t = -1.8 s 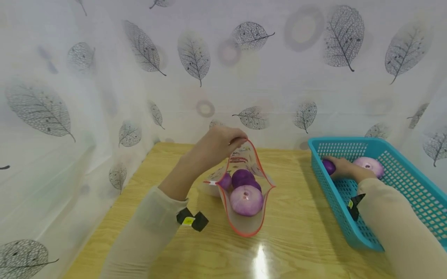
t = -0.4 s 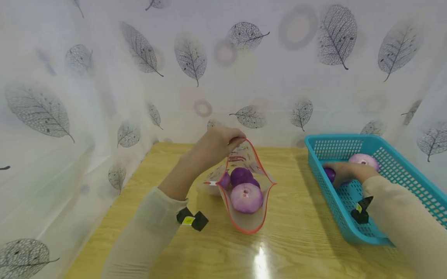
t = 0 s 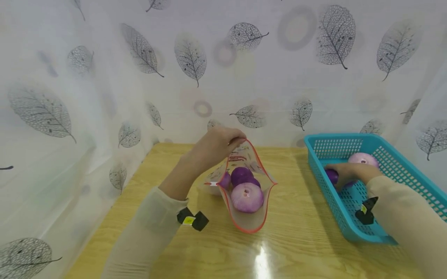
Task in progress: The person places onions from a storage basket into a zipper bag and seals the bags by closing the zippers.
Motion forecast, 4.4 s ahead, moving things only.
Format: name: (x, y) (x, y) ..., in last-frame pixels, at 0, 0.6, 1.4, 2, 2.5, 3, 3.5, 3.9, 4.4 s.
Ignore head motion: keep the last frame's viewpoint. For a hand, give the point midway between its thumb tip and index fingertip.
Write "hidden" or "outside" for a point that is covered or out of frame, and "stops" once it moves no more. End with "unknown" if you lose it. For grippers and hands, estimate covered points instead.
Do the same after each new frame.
dark purple onion: (332, 176) (340, 173) (344, 171) (342, 167) (330, 165) (317, 167) (301, 173) (281, 179) (255, 179)
right hand: (330, 182) (338, 179) (342, 175) (338, 172) (322, 171) (310, 175) (297, 177) (272, 186) (254, 185)

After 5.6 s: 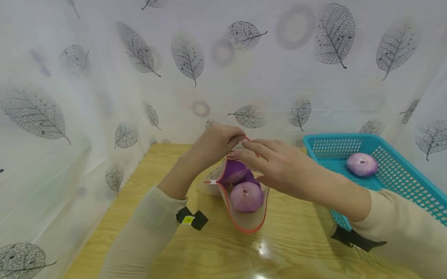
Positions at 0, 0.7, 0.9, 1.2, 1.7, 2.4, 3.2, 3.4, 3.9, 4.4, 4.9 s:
right hand: (247, 167) (267, 154) (271, 149) (278, 143) (289, 135) (305, 126) (330, 129) (335, 132) (346, 145) (353, 156) (357, 160)

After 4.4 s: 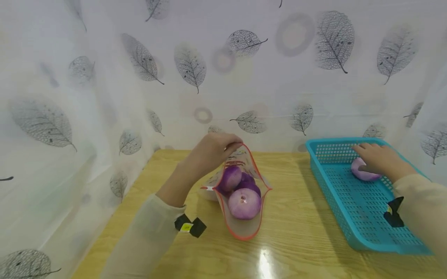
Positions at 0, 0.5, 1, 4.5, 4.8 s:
pale purple onion: (365, 170) (362, 168) (359, 168) hidden (347, 180)
right hand: (356, 160) (361, 164) (359, 171) unknown

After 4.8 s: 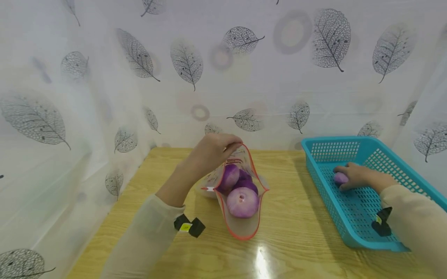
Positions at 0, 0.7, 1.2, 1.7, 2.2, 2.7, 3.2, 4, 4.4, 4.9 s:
clear zipper bag with red seal: (237, 191) (238, 191) (238, 191) (239, 191) (240, 190) (241, 191) (245, 192) (251, 195) (253, 195) (255, 199)
pale purple onion: (342, 178) (339, 168) (337, 165) (337, 161) (334, 156) (332, 151) (333, 146) (320, 131) (309, 131) (284, 161)
left hand: (241, 146) (243, 146) (243, 145) (243, 145) (244, 145) (245, 145) (249, 145) (257, 145) (261, 145) (264, 145)
right hand: (337, 181) (334, 174) (330, 171) (331, 169) (328, 164) (324, 161) (324, 152) (311, 140) (298, 143) (271, 171)

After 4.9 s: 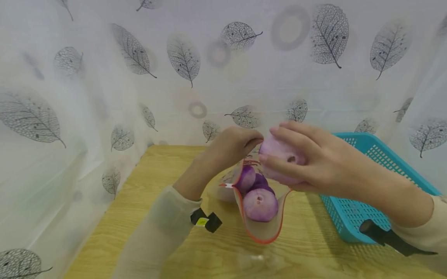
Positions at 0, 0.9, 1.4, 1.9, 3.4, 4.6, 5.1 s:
clear zipper bag with red seal: (254, 197) (253, 198) (252, 195) (252, 191) (245, 185) (247, 176) (248, 175)
pale purple onion: (284, 159) (256, 173) (236, 176) stops
left hand: (263, 142) (262, 142) (262, 141) (259, 140) (238, 134) (211, 163) (207, 153)
right hand: (271, 168) (266, 178) (269, 181) (280, 178) (285, 187) (288, 178) (299, 165)

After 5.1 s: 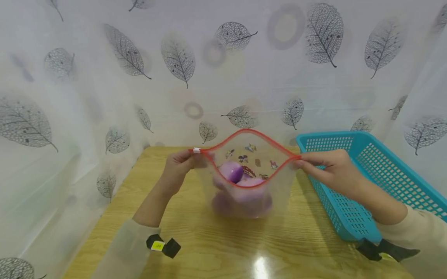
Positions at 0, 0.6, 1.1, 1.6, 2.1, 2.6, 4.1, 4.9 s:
clear zipper bag with red seal: (244, 177) (249, 183) (254, 182) (254, 181) (253, 183) (253, 185) (253, 189) (254, 185)
left hand: (203, 155) (200, 152) (205, 159) (206, 163) stops
right hand: (295, 165) (310, 156) (315, 152) (316, 144) (280, 132) (221, 142) (210, 165) (226, 160)

